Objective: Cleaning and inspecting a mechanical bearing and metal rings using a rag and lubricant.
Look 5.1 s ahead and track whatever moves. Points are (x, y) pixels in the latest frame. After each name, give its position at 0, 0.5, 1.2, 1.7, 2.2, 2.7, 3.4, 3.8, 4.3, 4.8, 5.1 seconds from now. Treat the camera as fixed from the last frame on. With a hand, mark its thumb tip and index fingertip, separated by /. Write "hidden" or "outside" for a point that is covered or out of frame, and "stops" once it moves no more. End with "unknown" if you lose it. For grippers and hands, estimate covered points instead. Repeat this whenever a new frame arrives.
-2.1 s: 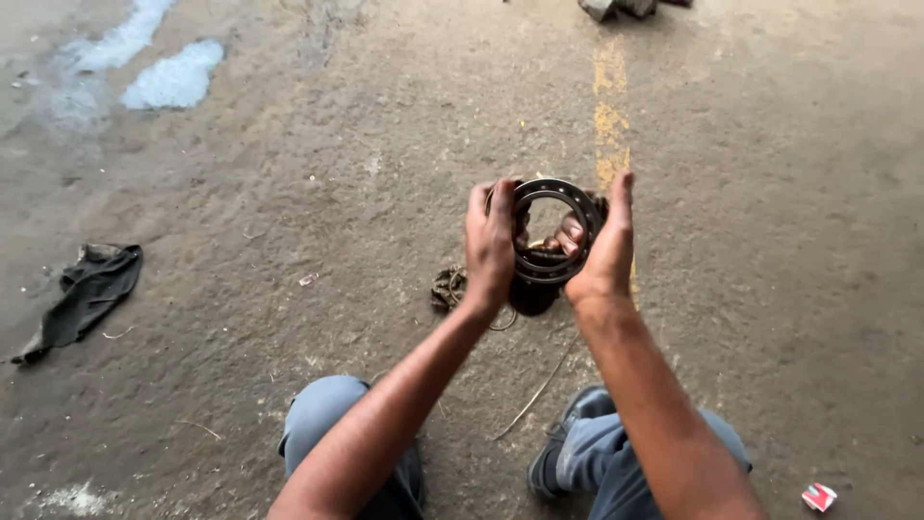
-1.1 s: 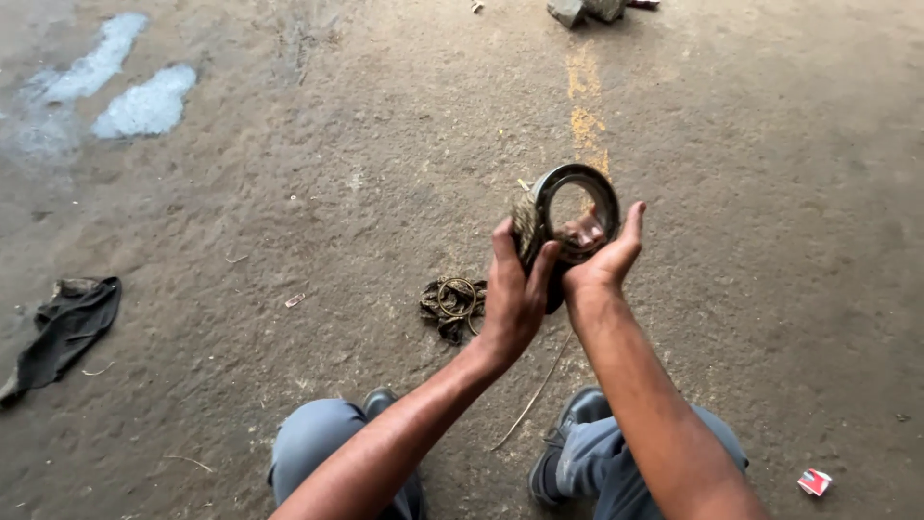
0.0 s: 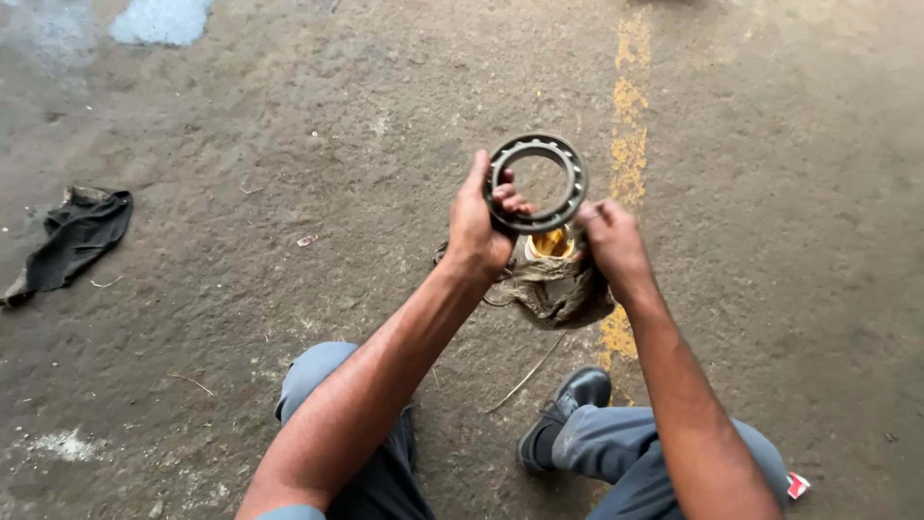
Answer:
steel ball bearing: (536, 183) (536, 198) (563, 207) (546, 214) (530, 200) (545, 213) (553, 212) (547, 210) (522, 189) (545, 209) (550, 206)
dirty olive patterned rag: (560, 290) (540, 326) stops
left hand: (479, 152)/(508, 175) (478, 165)/(507, 186) (553, 197)/(575, 193) (548, 182)/(572, 180) (524, 176)/(542, 178) (533, 198)/(557, 175) (540, 204)/(565, 183) (533, 197)/(559, 176) (513, 177)/(541, 164) (541, 185)/(565, 185) (539, 197)/(571, 182)
right hand: (589, 206)/(581, 213) (603, 192)/(582, 195) (537, 255)/(587, 162) (621, 170)/(570, 162) (582, 208)/(562, 196) (585, 167)/(546, 158) (593, 177)/(549, 162) (605, 166)/(562, 165) (603, 197)/(577, 191) (597, 171)/(571, 164) (600, 169)/(574, 159)

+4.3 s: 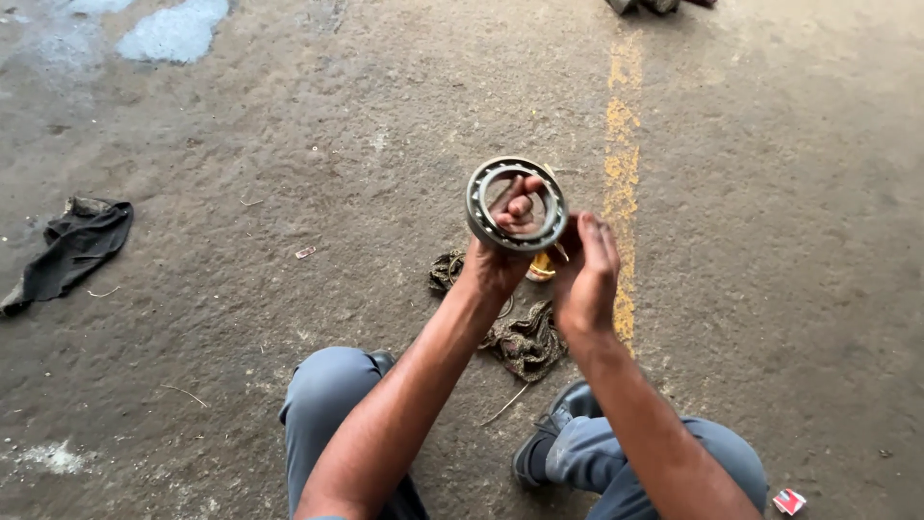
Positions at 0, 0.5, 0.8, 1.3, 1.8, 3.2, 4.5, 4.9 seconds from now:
steel ball bearing: (517, 207) (539, 226) (543, 223) (535, 206) (561, 232) (524, 208) (515, 208) (554, 232)
left hand: (508, 195)/(534, 183) (535, 202)/(558, 203) (533, 214)/(564, 201) (528, 192)/(553, 185) (555, 210)/(573, 204) (520, 189)/(543, 186) (505, 204)/(536, 186) (540, 218)/(577, 208)
right hand: (594, 214)/(570, 209) (588, 191)/(564, 183) (591, 188)/(567, 178) (587, 199)/(560, 186) (596, 183)/(550, 177) (607, 209)/(582, 209) (631, 207)/(601, 213) (611, 195)/(566, 176)

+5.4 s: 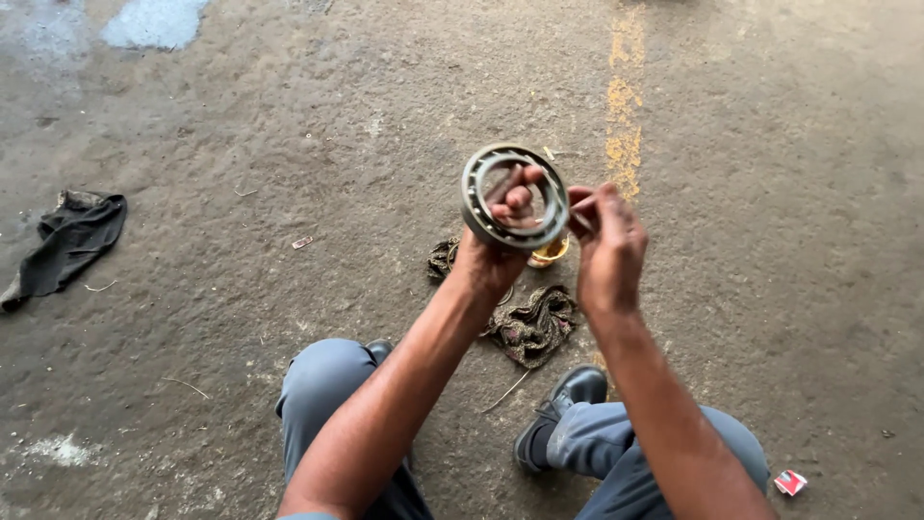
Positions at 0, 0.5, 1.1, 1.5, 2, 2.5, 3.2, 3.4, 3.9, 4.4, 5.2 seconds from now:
steel ball bearing: (515, 198) (517, 198) (529, 205) (545, 210) (546, 212) (551, 215) (557, 220) (529, 202) (536, 207) (545, 213) (552, 196)
left hand: (511, 176)/(535, 174) (508, 174)/(531, 171) (521, 179)/(548, 177) (533, 183)/(561, 186) (535, 183)/(561, 186) (541, 187)/(569, 189) (550, 193)/(573, 194) (523, 175)/(548, 176) (532, 182)/(554, 179) (539, 187)/(564, 189) (541, 189)/(548, 172)
right hand: (612, 190)/(580, 193) (607, 183)/(563, 173) (638, 172)/(587, 160) (636, 165)/(583, 149) (639, 165)/(592, 148) (654, 161)/(607, 143) (634, 168)/(580, 154) (644, 175)/(600, 168) (615, 174)/(596, 164) (594, 178)/(564, 173) (598, 193)/(582, 186)

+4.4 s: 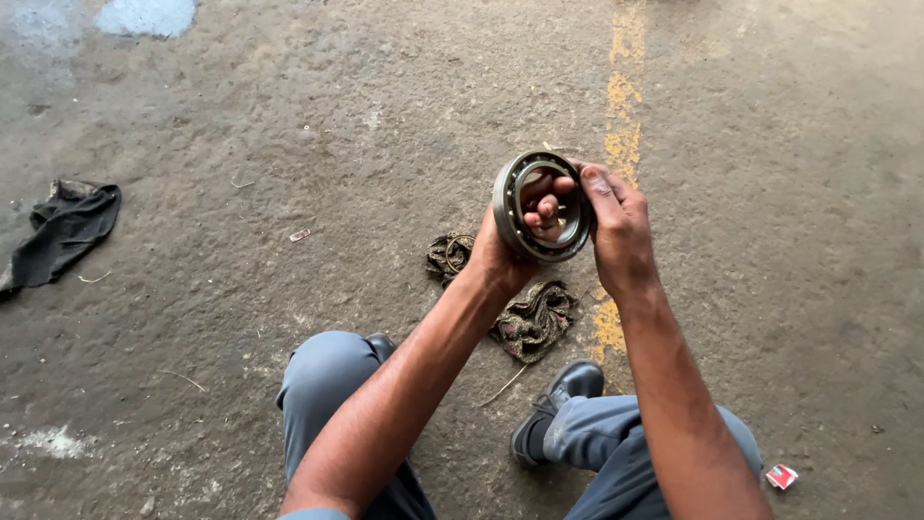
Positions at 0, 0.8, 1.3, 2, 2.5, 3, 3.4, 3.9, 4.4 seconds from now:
steel ball bearing: (543, 207) (550, 190) (554, 182) (551, 192) (550, 203) (544, 209) (519, 191) (482, 184) (475, 186)
left hand: (537, 180)/(563, 182) (539, 182)/(546, 165) (488, 155)/(530, 180) (492, 153)/(517, 192) (498, 162)/(515, 194) (504, 160)/(516, 210) (472, 153)/(497, 195) (435, 169)/(463, 192) (448, 172)/(467, 193)
right hand: (593, 172)/(562, 166) (596, 187)/(580, 180) (618, 178)/(584, 170) (635, 169)/(589, 179) (630, 168)/(588, 184) (591, 185)/(572, 199) (564, 207)/(543, 214) (536, 204)/(533, 193) (459, 253)/(459, 233)

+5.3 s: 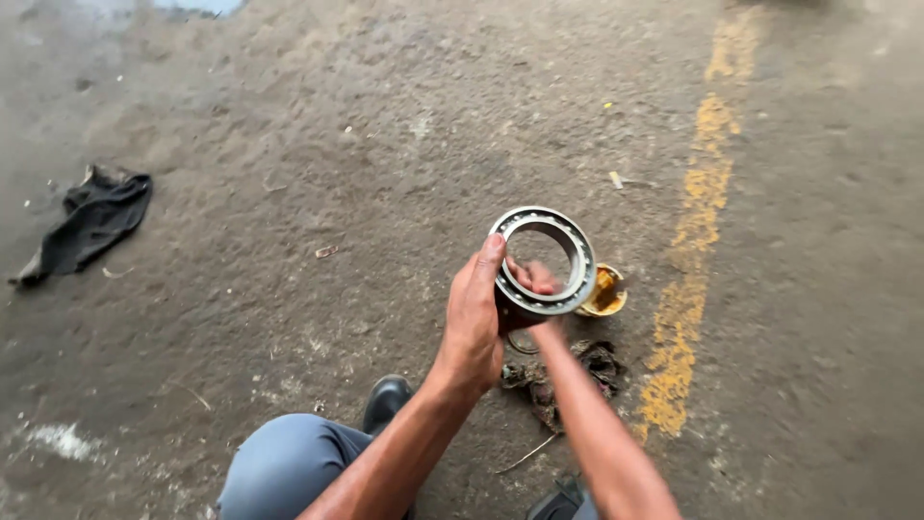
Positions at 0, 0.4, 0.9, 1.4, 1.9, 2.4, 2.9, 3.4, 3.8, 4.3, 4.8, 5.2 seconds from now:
steel ball bearing: (540, 261) (542, 274) (578, 292) (596, 300) (597, 310) (600, 341) (599, 363) (596, 360) (596, 347) (609, 311) (628, 293) (636, 299)
black seal ring: hidden (668, 181) (586, 276) (599, 296) (597, 310) (599, 345) (598, 367) (595, 364) (595, 350) (609, 311) (628, 295) (634, 304)
left hand: (488, 243)/(511, 266) (496, 262)/(526, 262) (527, 272)/(560, 258) (539, 274)/(577, 277) (556, 281)/(579, 285) (568, 297)/(581, 294) (591, 321)/(582, 320) (590, 319)/(578, 317) (581, 305)/(587, 292) (576, 287)/(588, 271) (620, 249)/(630, 236) (658, 264)/(648, 249)
right hand: (530, 257)/(524, 259) (709, 215)/(706, 201) (640, 299)/(638, 285) (658, 301)/(661, 276) (669, 293)/(643, 279) (655, 307)/(631, 294) (623, 314)/(608, 309) (615, 313)/(607, 307) (631, 306)/(614, 299) (665, 282)/(645, 275) (699, 263)/(678, 254) (684, 273)/(665, 265)

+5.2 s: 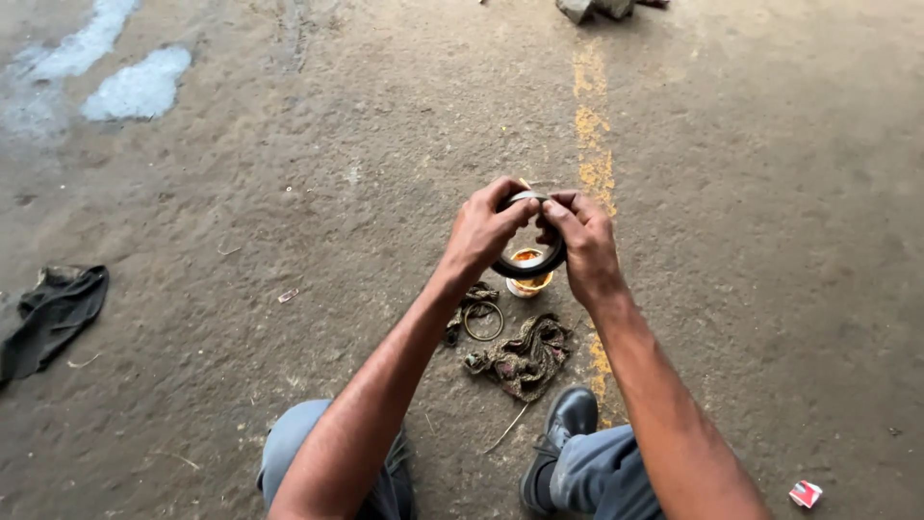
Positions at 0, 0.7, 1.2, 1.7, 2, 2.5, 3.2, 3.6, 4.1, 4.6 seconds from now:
steel ball bearing: (527, 234) (527, 240) (542, 219) (530, 225) (526, 235) (529, 229) (524, 243) (530, 225) (536, 212) (530, 237)
black seal ring: (527, 238) (527, 243) (542, 220) (530, 228) (526, 239) (529, 234) (524, 246) (530, 226) (536, 212) (531, 240)
left hand: (532, 202)/(528, 199) (526, 207)/(529, 203) (513, 195)/(519, 185) (519, 194)/(525, 186) (533, 207)/(527, 197) (530, 201)/(527, 190) (527, 209)/(526, 202) (507, 196)/(517, 189) (508, 196)/(519, 186) (517, 204)/(527, 194)
right hand: (549, 203)/(538, 204) (553, 206)/(544, 206) (578, 191)/(569, 189) (564, 199)/(555, 194) (550, 208)/(542, 200) (566, 201)/(557, 195) (546, 210)/(535, 209) (568, 195)/(553, 192) (578, 192)/(563, 192) (562, 199)/(549, 204)

